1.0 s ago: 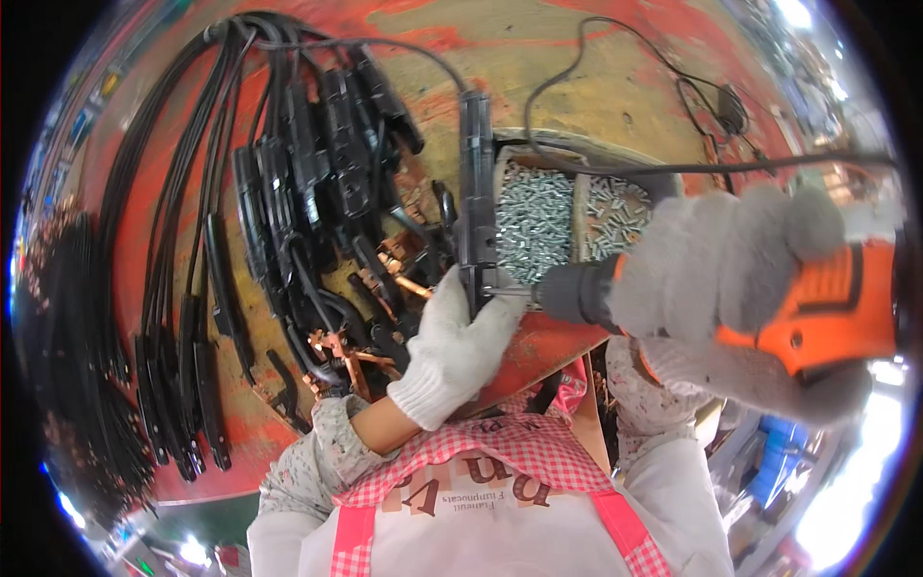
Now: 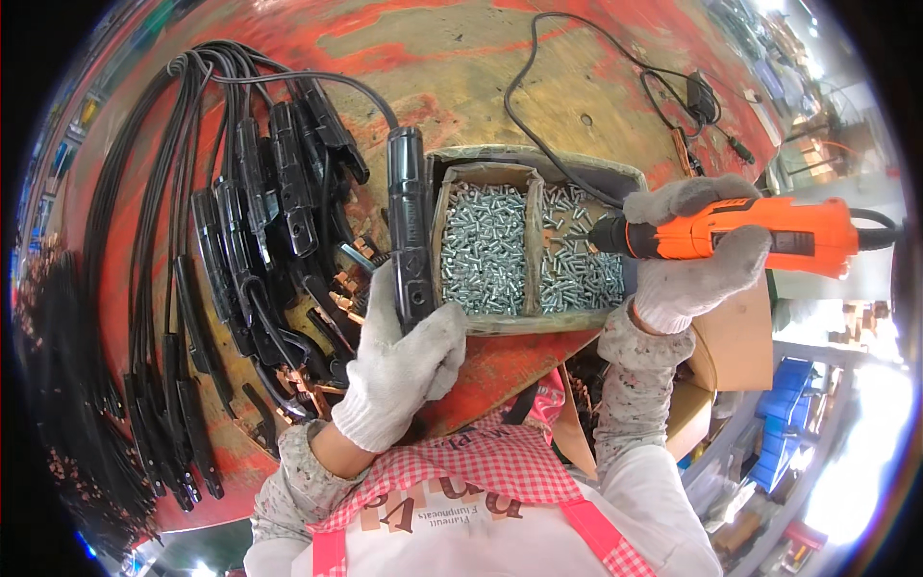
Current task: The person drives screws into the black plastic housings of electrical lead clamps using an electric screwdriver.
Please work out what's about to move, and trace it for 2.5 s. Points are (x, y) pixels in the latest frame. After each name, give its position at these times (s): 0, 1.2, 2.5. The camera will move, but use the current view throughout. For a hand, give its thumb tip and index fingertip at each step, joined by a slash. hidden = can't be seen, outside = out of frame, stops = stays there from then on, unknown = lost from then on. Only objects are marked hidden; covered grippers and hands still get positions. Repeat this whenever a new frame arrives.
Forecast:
orange electric screwdriver: (728, 235) (712, 320) (617, 270)
black clamp housing with cable: (410, 224) (431, 220) (428, 221)
left hand: (458, 313)/(435, 274) (481, 299)/(444, 258) (472, 299)/(439, 263)
right hand: (766, 244)/(719, 179) (871, 422)/(846, 283) (836, 463)/(734, 126)

